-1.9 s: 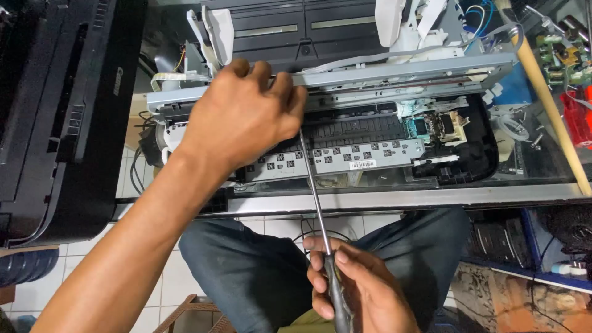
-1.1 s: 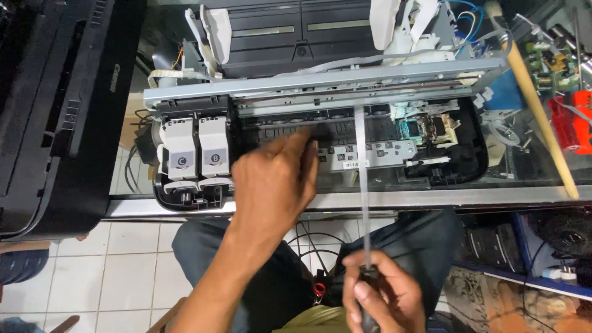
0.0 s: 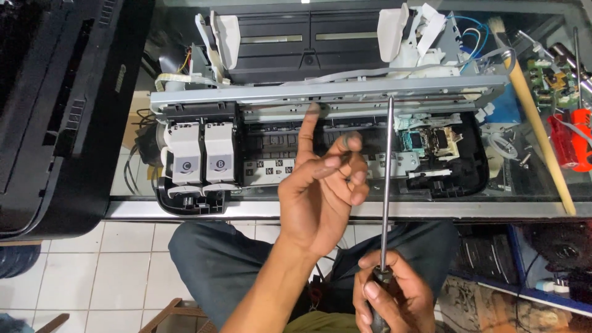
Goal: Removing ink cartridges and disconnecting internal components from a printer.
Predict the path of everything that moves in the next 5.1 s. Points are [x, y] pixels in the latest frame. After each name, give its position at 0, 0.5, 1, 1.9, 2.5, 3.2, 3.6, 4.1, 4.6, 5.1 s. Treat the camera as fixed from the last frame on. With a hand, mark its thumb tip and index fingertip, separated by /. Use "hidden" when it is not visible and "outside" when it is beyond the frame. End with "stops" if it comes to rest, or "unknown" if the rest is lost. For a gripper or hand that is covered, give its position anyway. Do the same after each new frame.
long black-handled screwdriver: [385, 231] [357, 244] [318, 236] [318, 237] [316, 235] [320, 236] [336, 261] [325, 240] [329, 240] [330, 240]
left hand: [339, 165]/[319, 107] [306, 176]/[292, 112] [282, 175]/[278, 116] [276, 171]/[275, 116] [280, 164]/[278, 115] [277, 203]/[287, 171] [259, 150]/[282, 107] [274, 148]/[289, 110] stops
right hand: [366, 282]/[360, 266] [366, 291]/[346, 249] [322, 267]/[304, 231] [321, 268]/[302, 233] [319, 268]/[302, 233] [325, 267]/[306, 234] [341, 302]/[321, 265] [331, 274]/[311, 241] [334, 271]/[315, 240] [336, 273]/[316, 240]

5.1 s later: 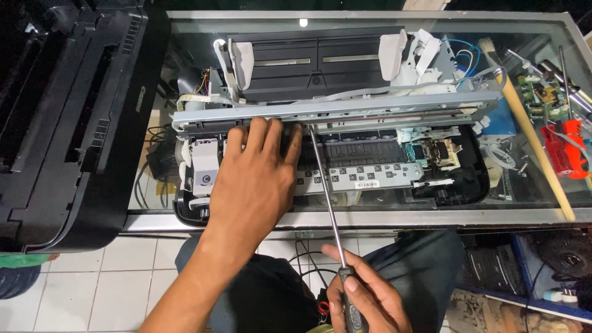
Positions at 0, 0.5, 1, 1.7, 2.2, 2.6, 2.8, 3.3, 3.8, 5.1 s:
long black-handled screwdriver: [339, 248] [334, 244] [333, 245] [333, 245] [329, 247] [323, 247] [327, 243] [322, 244] [319, 243] [332, 242]
left hand: [288, 162]/[298, 125] [290, 162]/[298, 125] [288, 163]/[298, 122] [281, 117]/[303, 109] [269, 114]/[305, 99] [285, 120]/[309, 102] [287, 119]/[308, 100] [293, 116]/[314, 99] [293, 115]/[311, 106] [288, 111]/[307, 113]
right hand: [348, 280]/[325, 249] [341, 274]/[317, 245] [339, 275]/[319, 245] [339, 277]/[317, 246] [330, 286]/[314, 246] [333, 279]/[310, 258] [332, 300]/[322, 263] [334, 281]/[312, 259] [330, 285]/[310, 288] [350, 275]/[322, 269]

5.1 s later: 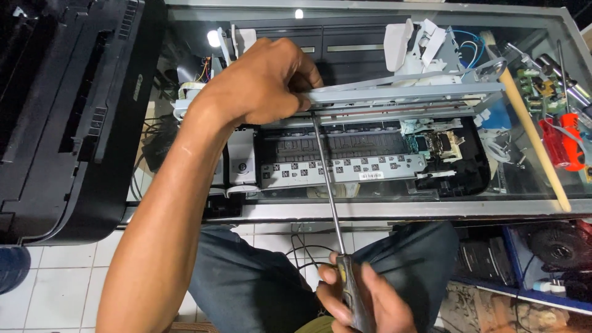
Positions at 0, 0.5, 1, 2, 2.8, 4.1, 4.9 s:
long black-handled screwdriver: [339, 235] [339, 235] [345, 235] [338, 235] [336, 234] [565, 175] [528, 154]
ink cartridge carriage with grey covers: [234, 155] [234, 155] [234, 155] [234, 155] [234, 155] [227, 160] [343, 152]
left hand: [299, 101]/[317, 104] [302, 101]/[315, 103] [303, 101]/[318, 99] [304, 107]/[321, 100] [307, 104]/[302, 111] [289, 190]/[239, 175] [374, 194]/[367, 173]
right hand: [358, 268]/[330, 262] [360, 262]/[324, 265] [362, 259]/[338, 282] [353, 263]/[325, 253] [344, 257]/[327, 266] [555, 219]/[573, 180] [531, 188]/[539, 155]

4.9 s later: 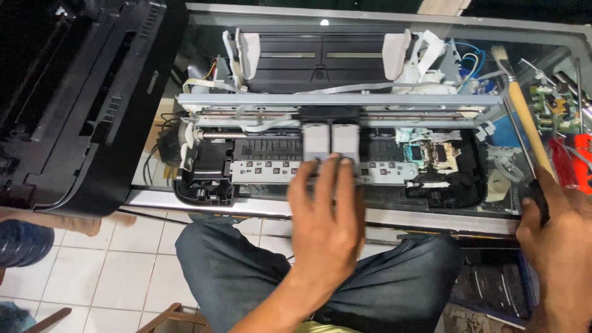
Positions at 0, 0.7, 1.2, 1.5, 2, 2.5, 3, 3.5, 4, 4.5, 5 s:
long black-handled screwdriver: [530, 166] [526, 157] [520, 155] stops
ink cartridge carriage with grey covers: [331, 146] [442, 143] [461, 143] [466, 143] [474, 143] [369, 141] [221, 138] [266, 144] [465, 147] [467, 146] [397, 141]
left hand: [354, 185]/[345, 164] [466, 195]/[465, 173] [458, 200]/[483, 168] [378, 183]/[374, 156] [356, 181]/[348, 171] [298, 188]/[287, 184] [194, 187]/[191, 203] [238, 201]/[190, 198] [235, 200]/[207, 194] [236, 200]/[214, 195] [236, 204]/[208, 197]
right hand: [531, 202]/[541, 168] [526, 186]/[532, 156] [514, 176]/[534, 151] [457, 177]/[538, 140] [445, 148]/[505, 126] [334, 169]/[379, 129] [178, 180]/[216, 135] [239, 169]/[244, 147] [443, 175]/[459, 151] [442, 174]/[466, 149] [367, 181]/[396, 154]

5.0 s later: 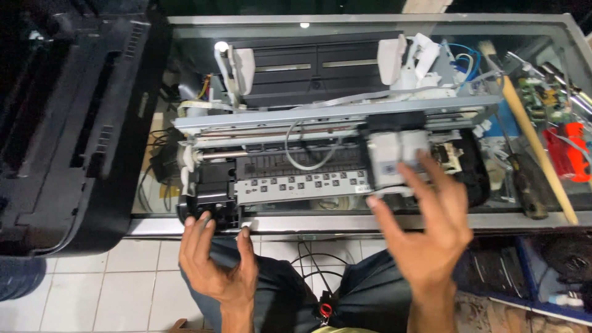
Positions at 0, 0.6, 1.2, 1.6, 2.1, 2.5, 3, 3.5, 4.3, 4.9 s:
ink cartridge carriage with grey covers: [400, 154] [206, 170] [238, 167] [431, 152] [406, 154] [212, 165] [330, 161] [469, 152] [245, 166] [199, 173]
left hand: [241, 228]/[211, 225] [233, 228]/[223, 227] [238, 230]/[223, 228] [241, 227]/[221, 227] [238, 226]/[219, 226] [230, 225]/[218, 234] [238, 229]/[220, 228] [238, 228]/[221, 229] [240, 212]/[236, 193] [175, 209]/[189, 199]
right hand: [373, 194]/[401, 167] [220, 204]/[206, 187] [239, 197]/[240, 188] [441, 185]/[438, 177] [409, 192]/[411, 175] [204, 206]/[210, 194] [323, 194]/[335, 190] [466, 184]/[479, 175] [260, 208]/[248, 194] [220, 204]/[210, 199]

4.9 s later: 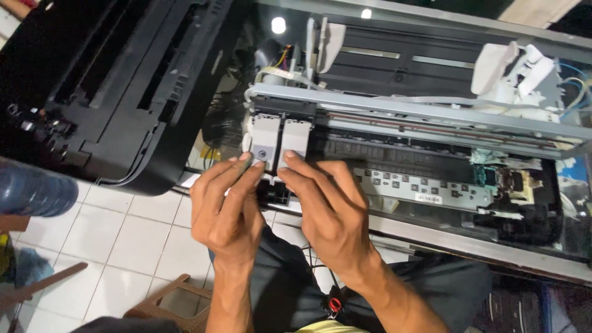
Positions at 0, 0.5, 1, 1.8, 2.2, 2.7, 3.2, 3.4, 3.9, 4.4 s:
ink cartridge carriage with grey covers: [280, 141] [411, 151] [527, 174] [562, 179] [478, 166] [379, 149] [279, 136] [285, 136] [334, 137] [334, 137]
open printer chassis: [402, 132] [402, 132] [402, 132] [402, 132] [402, 132] [402, 132] [402, 132] [402, 132] [402, 132] [390, 128]
left hand: [246, 171]/[261, 165] [373, 186]/[375, 181] [493, 218]/[496, 205] [531, 214]/[544, 209] [444, 208]/[456, 193] [342, 192]/[354, 178] [240, 164]/[251, 167] [243, 167]/[254, 165] [346, 219]/[332, 207] [559, 217]/[538, 182]
right hand: [295, 177]/[284, 169] [422, 191]/[405, 186] [540, 211]/[527, 211] [567, 210]/[559, 216] [495, 198]/[481, 205] [392, 183]/[382, 186] [289, 169]/[284, 171] [294, 171]/[285, 171] [528, 219]/[536, 207] [579, 149]/outside

